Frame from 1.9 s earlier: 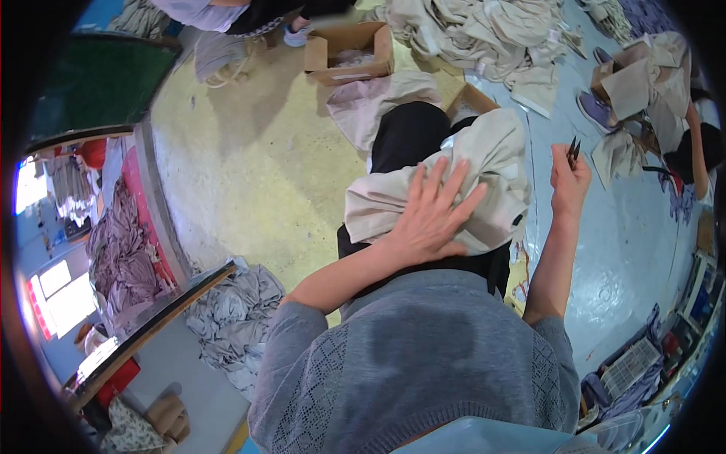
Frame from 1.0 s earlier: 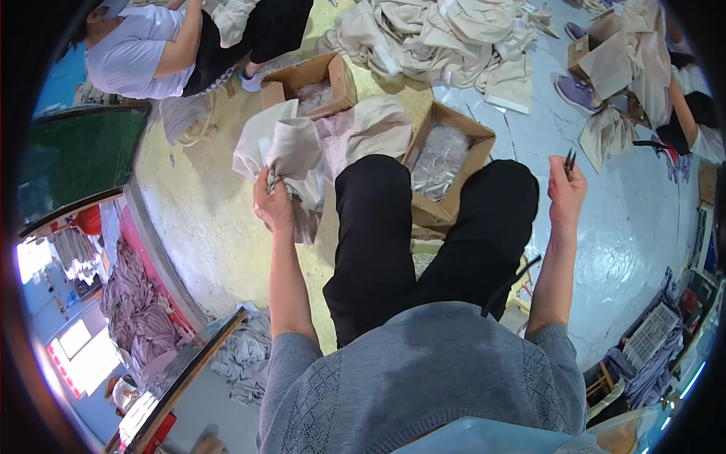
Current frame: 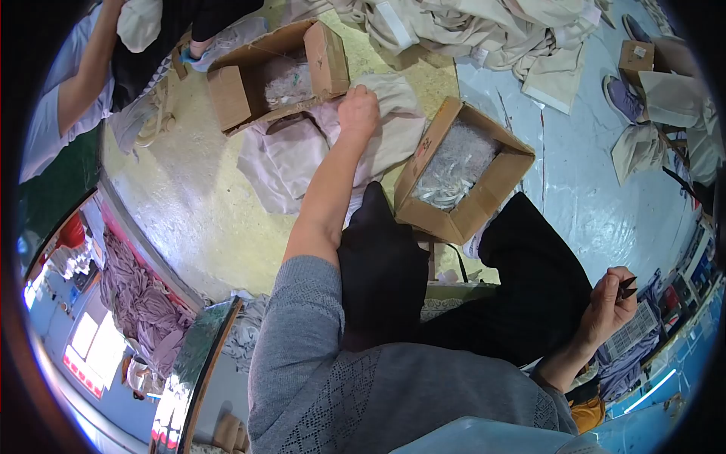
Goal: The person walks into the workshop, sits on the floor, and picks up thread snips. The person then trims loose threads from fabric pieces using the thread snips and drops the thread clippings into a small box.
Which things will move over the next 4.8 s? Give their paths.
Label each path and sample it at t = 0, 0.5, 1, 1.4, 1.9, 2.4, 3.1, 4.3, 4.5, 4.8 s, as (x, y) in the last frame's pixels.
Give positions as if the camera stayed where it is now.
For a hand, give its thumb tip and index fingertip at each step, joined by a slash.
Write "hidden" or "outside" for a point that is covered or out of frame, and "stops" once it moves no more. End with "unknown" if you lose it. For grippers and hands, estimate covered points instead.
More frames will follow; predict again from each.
black thread snips: (625, 288) (625, 292) (628, 293) (632, 289) (625, 278) (621, 274) (619, 270) (569, 264) (552, 282) (359, 433)
beige garment with tan lining: (388, 123) (375, 129) (316, 165) (310, 171) (310, 171) (307, 173) (299, 178) (229, 306) (223, 306) (198, 318)
left hand: (377, 103)/(370, 102) (341, 119)/(345, 122) (259, 199)/(265, 202) (262, 214)/(266, 218) (415, 212)/(425, 183) (312, 201)/(312, 192) (314, 196)/(307, 192) (182, 399)/(176, 393) (169, 417)/(160, 411) outside
right hand: (612, 275)/(610, 272) (610, 280)/(610, 274) (614, 281)/(610, 279) (616, 279)/(611, 271) (609, 270)/(606, 261) (605, 265)/(598, 267) (603, 263)/(598, 255) (557, 267)/(557, 246) (530, 290)/(527, 271) (352, 432)/(334, 437)

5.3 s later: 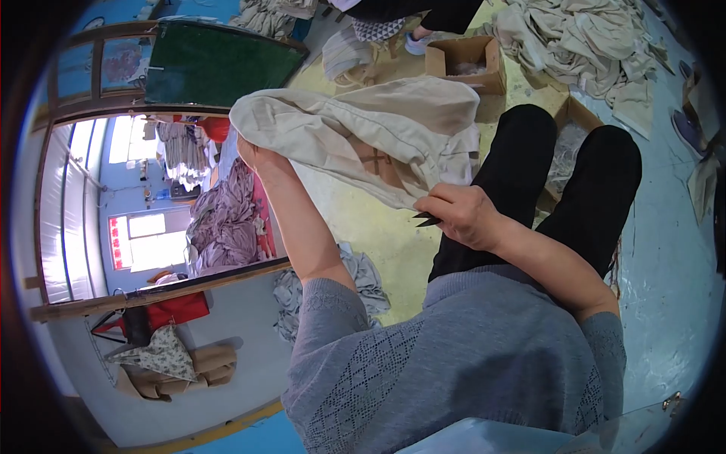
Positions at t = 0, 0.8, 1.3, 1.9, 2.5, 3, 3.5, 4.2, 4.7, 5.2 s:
black thread snips: (429, 218) (413, 244) (411, 243) (417, 207) (611, 66) (612, 47) hidden hidden (676, 100) (605, 73)
beige garment with tan lining: (361, 138) (333, 162) (338, 163) (339, 158) (521, 32) (521, 32) hidden hidden hidden hidden
beige garment with white strip: hidden hidden hidden hidden (604, 17) (603, 22) (603, 2) (625, 67) (540, 32) (540, 11)
left hand: (236, 119)/(239, 104) (233, 136)/(239, 119) (245, 132)/(252, 118) (269, 123)/(275, 111) (545, 84)/(548, 78) (571, 103)/(569, 100) (581, 107)/(576, 103) (540, 50)/(538, 38) outside outside
right hand: (436, 215)/(423, 205) (426, 235)/(416, 225) (426, 232)/(424, 227) (433, 204)/(423, 189) (602, 62)/(600, 66) (603, 42)/(605, 40) unknown

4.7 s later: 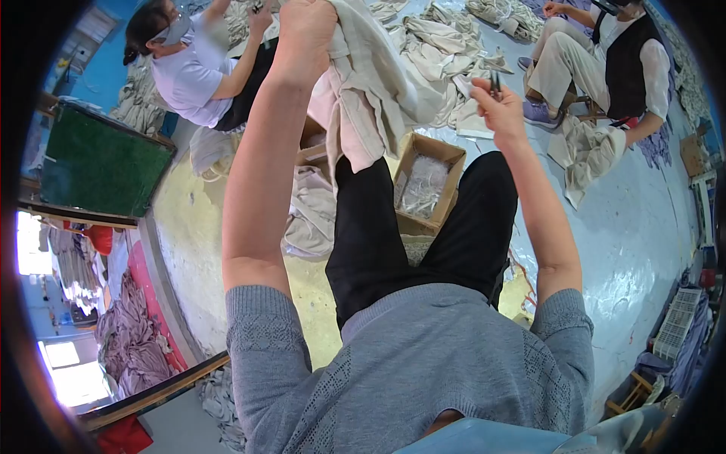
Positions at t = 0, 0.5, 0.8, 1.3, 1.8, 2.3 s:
black thread snips: (495, 87) (421, 97) (454, 140) (380, 142) (433, 146) (459, 130)
beige garment with white strip: (369, 85) (366, 68) (354, 101) (350, 170) (337, 159) (348, 132)
left hand: (337, 6)/outside outside (301, 35)/(330, 26) (318, 117)/(350, 109) (276, 118)/(305, 100) (269, 94)/(281, 87)
right hand: (472, 89)/(472, 83) (411, 94)/(419, 82) (428, 138)/(429, 130) (352, 150)/(354, 137) (420, 149)/(433, 126) (448, 134)/(444, 119)

